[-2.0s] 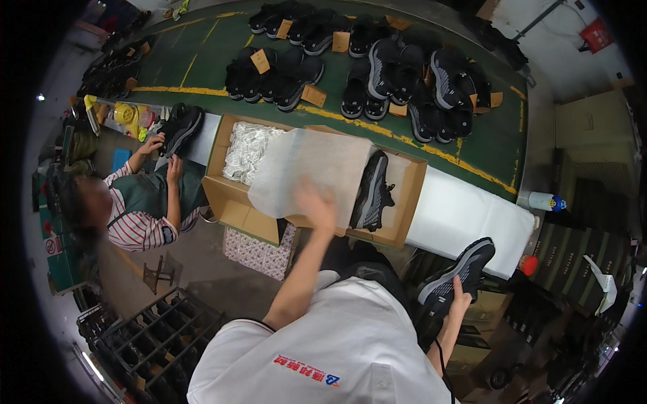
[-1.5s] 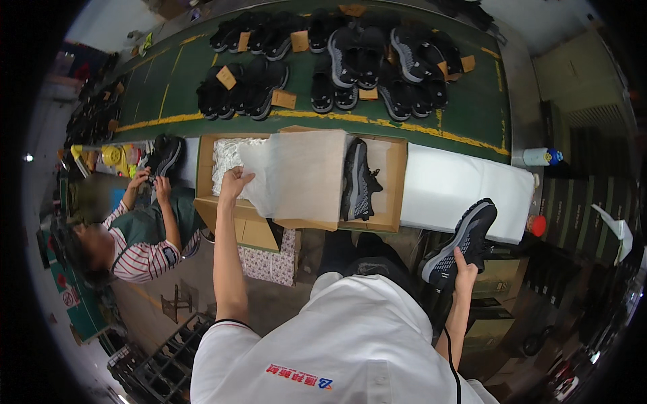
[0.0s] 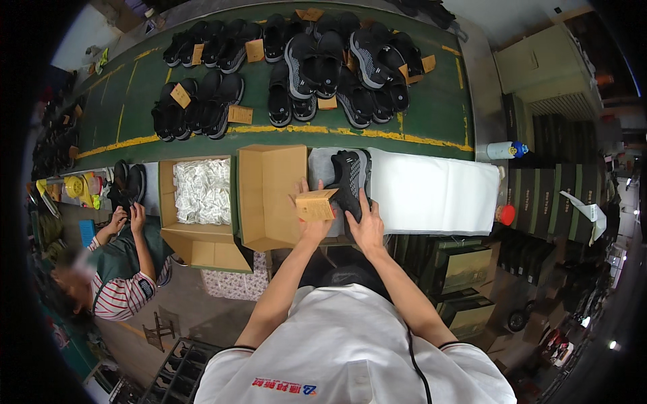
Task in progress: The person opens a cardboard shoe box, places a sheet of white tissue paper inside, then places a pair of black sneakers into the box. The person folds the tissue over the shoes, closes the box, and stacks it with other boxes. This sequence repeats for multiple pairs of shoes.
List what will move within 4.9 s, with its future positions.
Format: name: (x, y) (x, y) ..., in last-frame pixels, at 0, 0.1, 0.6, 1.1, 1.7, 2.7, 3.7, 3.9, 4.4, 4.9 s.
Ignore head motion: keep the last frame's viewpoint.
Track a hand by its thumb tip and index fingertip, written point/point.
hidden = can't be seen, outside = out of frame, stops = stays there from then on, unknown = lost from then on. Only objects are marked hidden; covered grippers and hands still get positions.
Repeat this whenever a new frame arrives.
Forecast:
white tissue paper sheet: (326, 172) (323, 170) (325, 182) (344, 196) (342, 188) (340, 194) hidden hidden hidden hidden
left hand: (333, 210)/(320, 181) (328, 209)/(318, 180) (283, 242)/(270, 227) (237, 261)/(223, 255) (225, 194)/(220, 186) (240, 176)/(232, 172) (267, 239)/(271, 234) (284, 223)/(261, 225) (297, 201)/(268, 185) (285, 185)/(262, 175)
right hand: (348, 215)/(362, 194) (348, 213)/(361, 192) (369, 212)/(393, 198) (336, 238)/(333, 228) (336, 212)/(330, 168) (385, 257)/(398, 237) (368, 219)/(355, 219) (378, 193)/(379, 182) (360, 205)/(369, 209) (357, 203)/(365, 201)

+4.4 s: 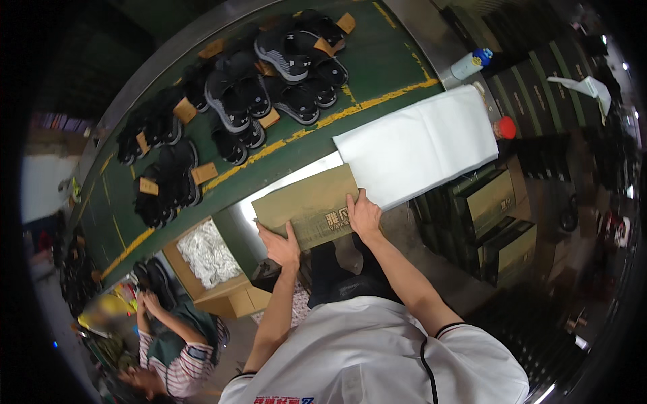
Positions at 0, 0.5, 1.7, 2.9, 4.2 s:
olive green cardboard shoe box: (306, 209) (304, 196) (285, 196) (285, 196) hidden
olive green cardboard shoe box: (511, 250) (511, 250) (480, 245) (341, 189) (300, 214)
left hand: (288, 223)/(256, 222) (273, 213)/(250, 215) (307, 281)/(285, 276) (286, 233)/(280, 219) (234, 275)/(226, 268)
right hand: (348, 196)/(360, 195) (345, 195)/(354, 187) (481, 293)/(480, 281) (384, 238)/(376, 220) (372, 184)/(375, 175)

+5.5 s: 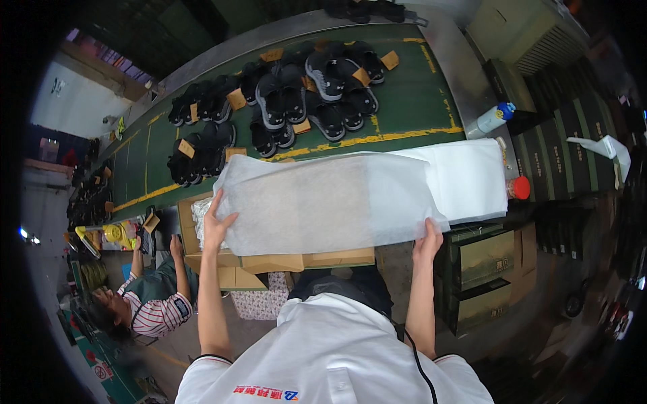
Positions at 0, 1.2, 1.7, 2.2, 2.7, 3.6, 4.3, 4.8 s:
white tissue paper sheet: (326, 202) (299, 217) (286, 215) (286, 215) (286, 215) (286, 215) (276, 218) (338, 202)
black sneaker with grey sole: (270, 100) (270, 100) (274, 104) (277, 115) (315, 208) (322, 207) (320, 217) hidden
black sneaker with brown tag: (293, 93) (293, 93) (297, 91) (310, 101) (375, 180) (454, 254) (443, 256) (453, 287)
left hand: (236, 216)/(223, 190) (321, 232)/(296, 206) (322, 232)/(298, 206) (325, 229)/(299, 202) (322, 231)/(331, 216) (325, 218)/(293, 201) (233, 249)/(237, 255) (396, 239)/(393, 233)
right hand: (428, 220)/(431, 216) (298, 111)/(303, 97) (282, 103)/(290, 102) (297, 108)/(296, 106) (351, 222)/(354, 195) (449, 265)/(453, 256) (443, 261)/(440, 262) (449, 292)/(451, 285)

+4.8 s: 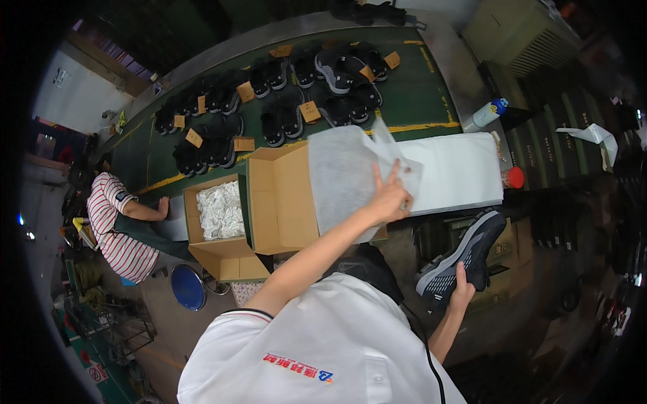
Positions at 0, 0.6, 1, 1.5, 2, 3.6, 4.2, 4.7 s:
white tissue paper sheet: (354, 177) (359, 187) (332, 168) (342, 216) (340, 209) (350, 198) stops
black sneaker with brown tag: (462, 260) (433, 253) (360, 191) (360, 183) (354, 152) stops
small white desiccant packet: hidden hidden hidden hidden hidden hidden (314, 209) (341, 208)
left hand: (406, 216)/(402, 211) (409, 257)/(442, 233) (346, 204)/(330, 176) (336, 208)/(329, 170) (330, 215)/(306, 186) (240, 228)/(237, 227) (283, 204)/(280, 200) (256, 251)/(275, 237)
right hand: (459, 262)/(459, 258) (456, 266)/(480, 246) (365, 215)/(375, 178) (360, 203)/(370, 183) (382, 203)/(387, 202) (399, 220)/(403, 206) (410, 222)/(417, 209) (380, 215)/(383, 201)

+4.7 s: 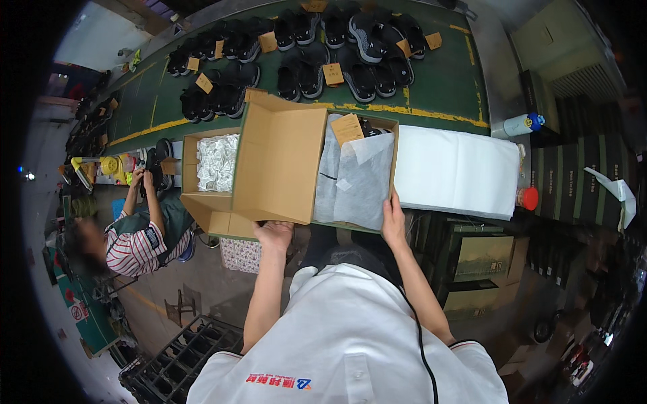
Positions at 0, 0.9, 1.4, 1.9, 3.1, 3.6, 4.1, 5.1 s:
olive green cardboard shoe box: hidden (321, 134) (347, 146) (396, 229) (309, 365) (309, 373) (312, 383) hidden
olive green cardboard shoe box: (329, 169) (319, 172) (327, 179) (349, 255) (302, 360) (303, 374) (309, 391) (307, 389)
left hand: (247, 214)/(269, 201) (281, 168)/(262, 153) (292, 137)/(303, 142) (460, 148)/(457, 153) (342, 371)/(335, 359) (299, 386)/(311, 394) (311, 394)/(322, 400) (318, 390)/(324, 398)
right hand: (384, 202)/(391, 186) (366, 175)/(381, 178) (380, 164)/(374, 161) (390, 295)/(390, 270) (265, 358)/(275, 352) (267, 359)/(277, 347) (284, 380)/(289, 366) (289, 343)/(282, 332)

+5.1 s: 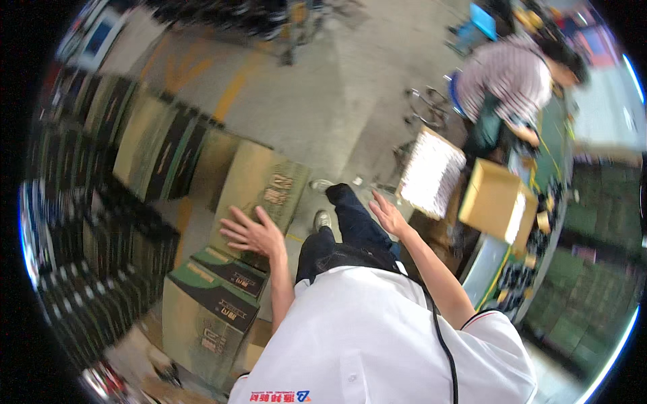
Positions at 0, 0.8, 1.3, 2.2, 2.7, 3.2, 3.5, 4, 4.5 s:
olive green cardboard shoe box: (377, 380) (377, 380) (374, 376) (436, 360) (510, 307) (499, 303) (501, 300) (505, 292) (488, 291)
left hand: (257, 209)/(230, 209) (377, 174)/(373, 156) (429, 230)/(432, 219) (474, 283)/(471, 280) (491, 301)/(500, 276) (498, 283)/(502, 274) (506, 255)/(503, 250) (518, 233)/(513, 232) (504, 242)/(507, 237)
right hand: (369, 207)/(373, 193) (381, 320)/(388, 323) (363, 358)/(346, 348) (410, 354)/(396, 358) (487, 301)/(489, 311) (467, 304)/(460, 295) (473, 311)/(472, 304) (474, 316)/(465, 309) (451, 310)/(450, 312)

